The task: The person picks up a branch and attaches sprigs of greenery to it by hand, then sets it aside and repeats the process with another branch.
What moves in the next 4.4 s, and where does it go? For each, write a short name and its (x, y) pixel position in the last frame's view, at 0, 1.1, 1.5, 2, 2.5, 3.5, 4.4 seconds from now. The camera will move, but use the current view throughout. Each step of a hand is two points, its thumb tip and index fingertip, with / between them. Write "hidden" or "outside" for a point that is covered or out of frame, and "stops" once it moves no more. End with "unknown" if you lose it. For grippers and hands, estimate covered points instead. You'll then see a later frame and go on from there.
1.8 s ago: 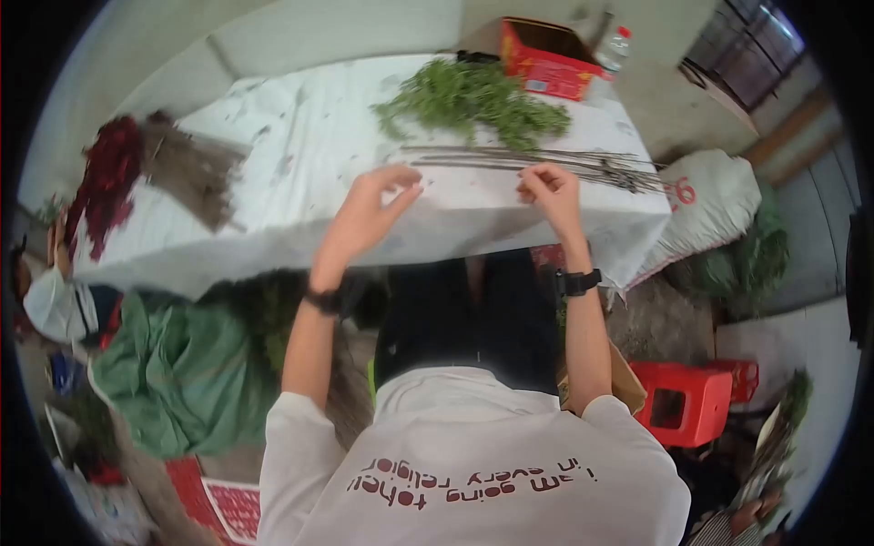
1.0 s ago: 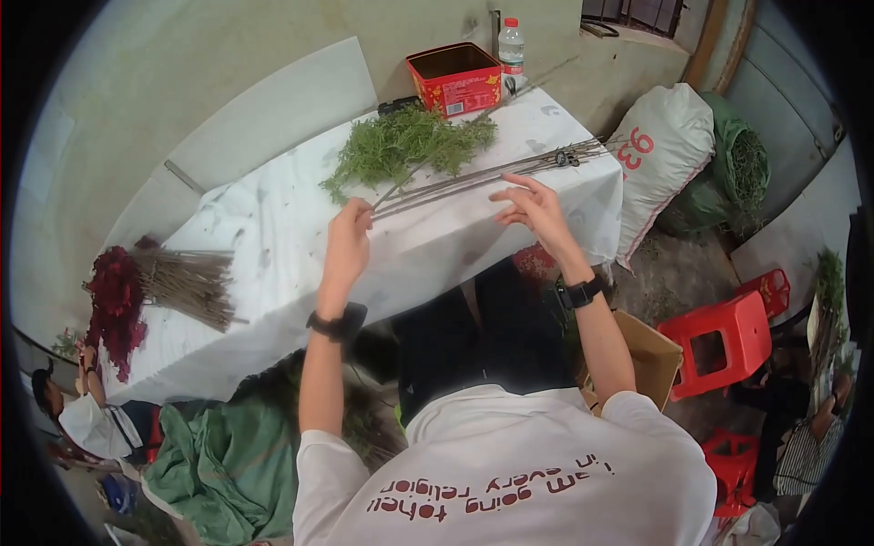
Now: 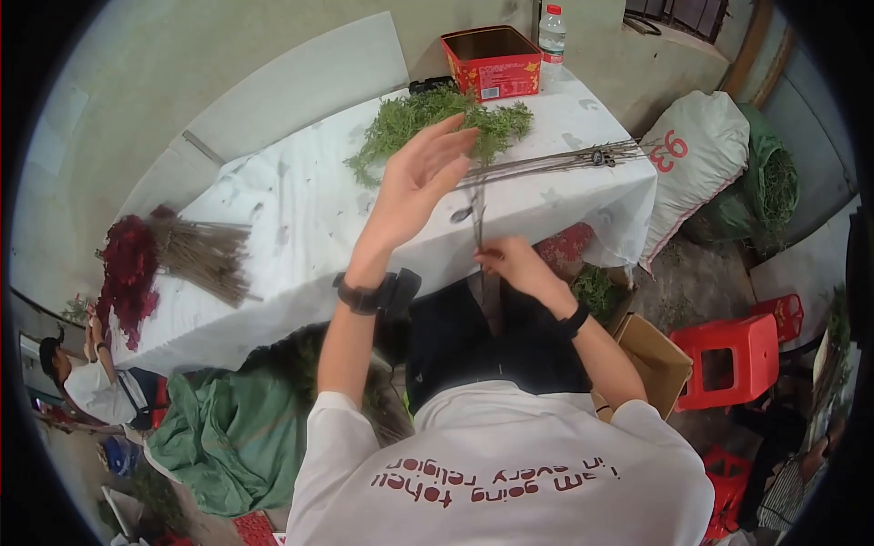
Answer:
thin brown forked branch: (479, 232) (466, 194) (478, 205) (471, 202) (476, 205) stops
left hand: (466, 162)/(466, 124) (470, 184)/(485, 191) (478, 185)/(491, 194) (471, 188)/(483, 200) (481, 192)/(490, 208) stops
right hand: (482, 256)/(481, 255) (495, 146)/(494, 141) (499, 150)/(497, 142) (499, 153)/(497, 149) (495, 155)/(492, 147) (498, 154)/(500, 148) (494, 160)/(503, 157)

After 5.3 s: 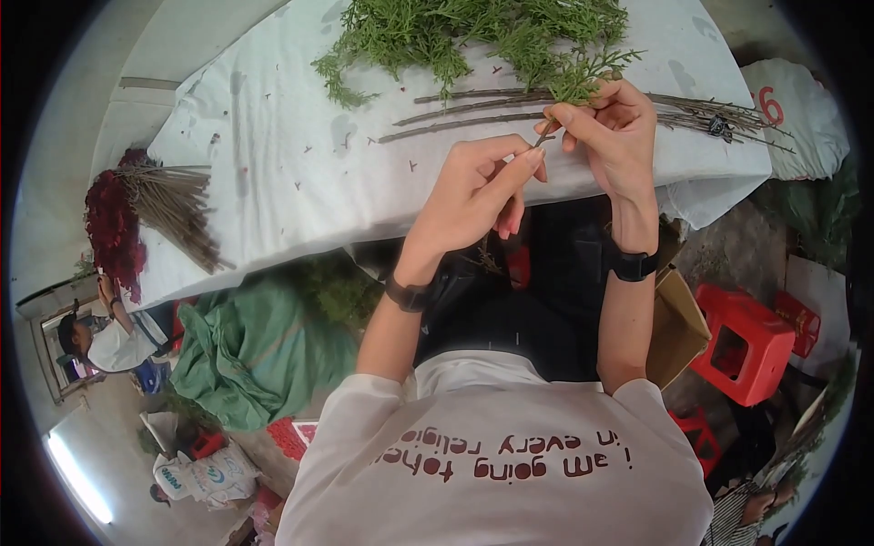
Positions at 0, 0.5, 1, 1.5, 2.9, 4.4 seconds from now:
green cypress sprig: (587, 74) (569, 70) (525, 67) (529, 63) (517, 58) (529, 65)
green cypress sprig: hidden hidden (610, 26) (615, 19) (572, 95) (579, 104)
left hand: (538, 155)/(538, 185) (532, 150)/(539, 179) (522, 151)/(530, 171) (519, 148)/(530, 172) (515, 132)/(532, 143) (520, 139)/(538, 142)
right hand: (562, 108)/(581, 105) (558, 103)/(564, 96) (644, 54)/(638, 46) (644, 52)/(643, 42) (549, 109)/(545, 102) (543, 117)/(540, 103)

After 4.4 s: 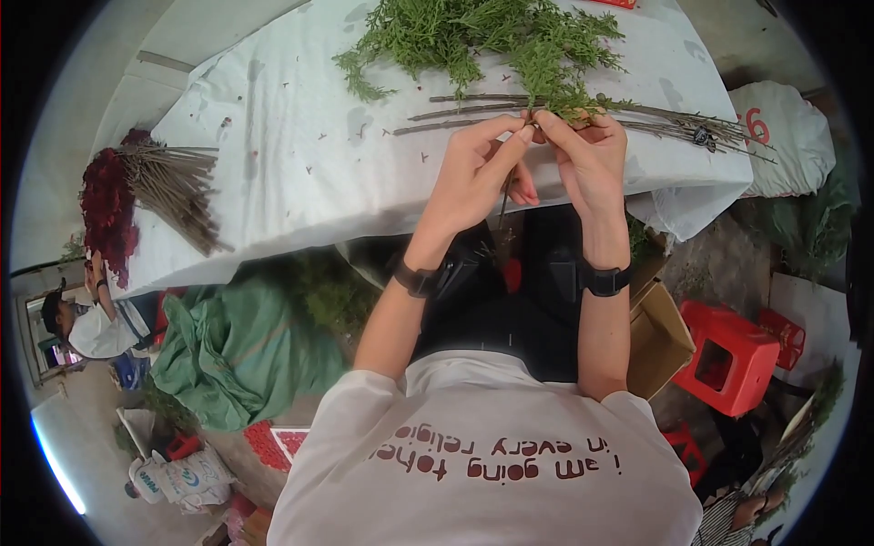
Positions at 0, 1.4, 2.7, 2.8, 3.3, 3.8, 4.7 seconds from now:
thin brown forked branch: (512, 177) (522, 229) (617, 206) (612, 201) (616, 205) (613, 205) (615, 224)
green cypress sprig: (539, 71) (552, 97) (696, 194) (678, 191) (692, 209) (682, 218) (734, 157)
green cypress sprig: (580, 106) (581, 119) hidden hidden hidden hidden (742, 183)
left hand: (529, 133)/(542, 138) (540, 169)/(552, 182) (494, 225)/(499, 204) (492, 213)/(495, 189) (484, 195)/(486, 162) (489, 183)/(490, 156) (583, 262)/(596, 221)
right hand: (548, 117)/(546, 105) (560, 247)/(561, 225) (582, 218)/(587, 214) (584, 216)/(591, 210) (583, 212)/(593, 208) (587, 212)/(593, 204) (582, 248)/(583, 233)

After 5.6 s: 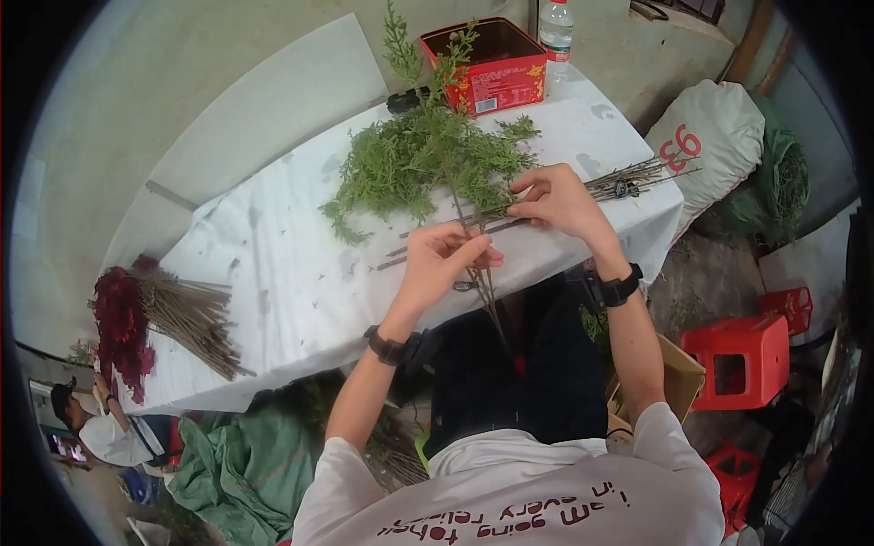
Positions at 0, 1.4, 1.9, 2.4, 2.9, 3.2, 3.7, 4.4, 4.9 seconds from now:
thin brown forked branch: (471, 246) (489, 235) (484, 243) (483, 243) (482, 241) (483, 241) (485, 256) (476, 254) (474, 247)
green cypress sprig: (402, 48) (440, 72) (435, 81) (437, 82) (444, 80) (448, 79) (456, 78) (424, 68) (425, 58)
green cypress sprig: (453, 57) (480, 85) (473, 95) (475, 95) (482, 93) (486, 91) (494, 88) (461, 85) (455, 83)
green cypress sprig: (505, 184) (534, 176) (519, 187) (521, 185) (520, 184) (518, 183) (520, 189) (503, 186) (508, 179)
left hand: (482, 238)/(485, 246) (508, 240)/(511, 251) (508, 242)/(510, 256) (510, 241)/(511, 253) (512, 240)/(511, 256) (512, 239)/(510, 256) (511, 242)/(509, 261) (500, 240)/(502, 262) (494, 239)/(500, 258)
right hand: (516, 210)/(516, 196) (537, 185)/(536, 167) (517, 202)/(520, 184) (519, 203)/(520, 186) (517, 202)/(522, 185) (518, 200)/(522, 183) (514, 203)/(516, 187) (509, 207)/(515, 200) (510, 202)/(516, 200)

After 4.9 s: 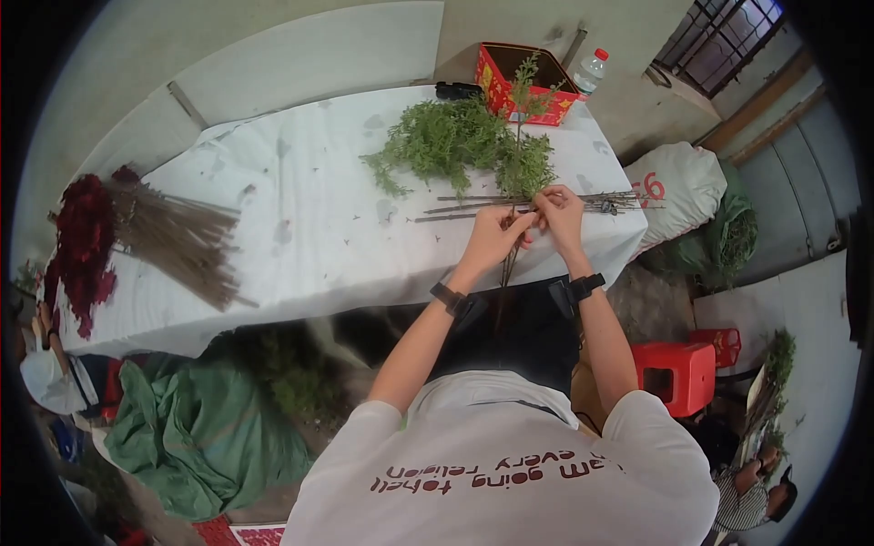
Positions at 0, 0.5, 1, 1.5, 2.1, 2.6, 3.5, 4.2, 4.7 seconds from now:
thin brown forked branch: (513, 218) (511, 218) (509, 223) (510, 220) (508, 221) (509, 221) (507, 222) (508, 214) (521, 250)
green cypress sprig: (524, 75) (515, 83) (491, 100) (490, 84) (478, 83) (483, 86) (481, 86) (480, 88) (453, 55)
green cypress sprig: (538, 177) (535, 181) (535, 200) (538, 200) (536, 202) (537, 204) stops
green cypress sprig: hidden (560, 179) (573, 189) (586, 174) (568, 287) hidden hidden (570, 254) (599, 219)
left hand: (533, 215)/(530, 231) (532, 216)/(530, 229) (527, 216)/(525, 230) (525, 209)/(523, 224) (521, 207)/(519, 220) (522, 204)/(521, 220) (524, 207)/(522, 224) (529, 214)/(525, 215) (544, 247)/(543, 247)
right hand: (536, 194)/(538, 194) (558, 190)/(563, 184) (570, 198)/(568, 193) (584, 184)/(575, 178) (576, 299)/(564, 293) (498, 256)/(495, 240) (553, 274)/(556, 266) (562, 265)/(562, 264) (585, 236)/(585, 229)

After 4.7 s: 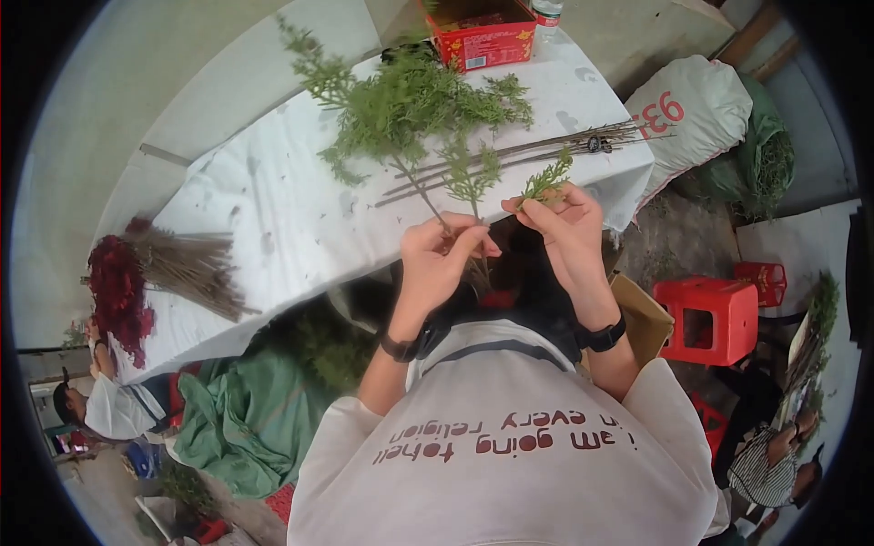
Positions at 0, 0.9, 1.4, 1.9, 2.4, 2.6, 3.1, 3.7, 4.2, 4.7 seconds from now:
thin brown forked branch: (451, 235) (456, 252) (460, 240) (458, 226) (459, 212) (463, 209) (451, 196) (454, 194) stops
green cypress sprig: (311, 57) hidden hidden hidden hidden hidden (378, 49) hidden hidden hidden
green cypress sprig: (470, 172) (481, 186) (485, 179) (485, 169) hidden hidden hidden hidden hidden hidden
green cypress sprig: (546, 179) (516, 205) (515, 193) (509, 174) (478, 162) (479, 162) (486, 158) (479, 136) (457, 158) (462, 147)
left hand: (478, 226)/(479, 225) (484, 250)/(488, 246) (491, 240)/(494, 241) (488, 219)/(493, 221) (453, 179)/(451, 178) (458, 191)/(458, 183) (453, 182)/(453, 184) (459, 187)/(456, 190) (457, 191)/(448, 202) (452, 185)/(457, 191)
right hand: (528, 204)/(529, 195) (501, 232)/(513, 227) (502, 226)/(517, 219) (501, 211)/(508, 198) (465, 244)/(468, 227) (461, 231)/(461, 225) (488, 170)/(500, 158) (475, 154)/(466, 143) (449, 174)/(448, 166) (453, 163)/(458, 167)

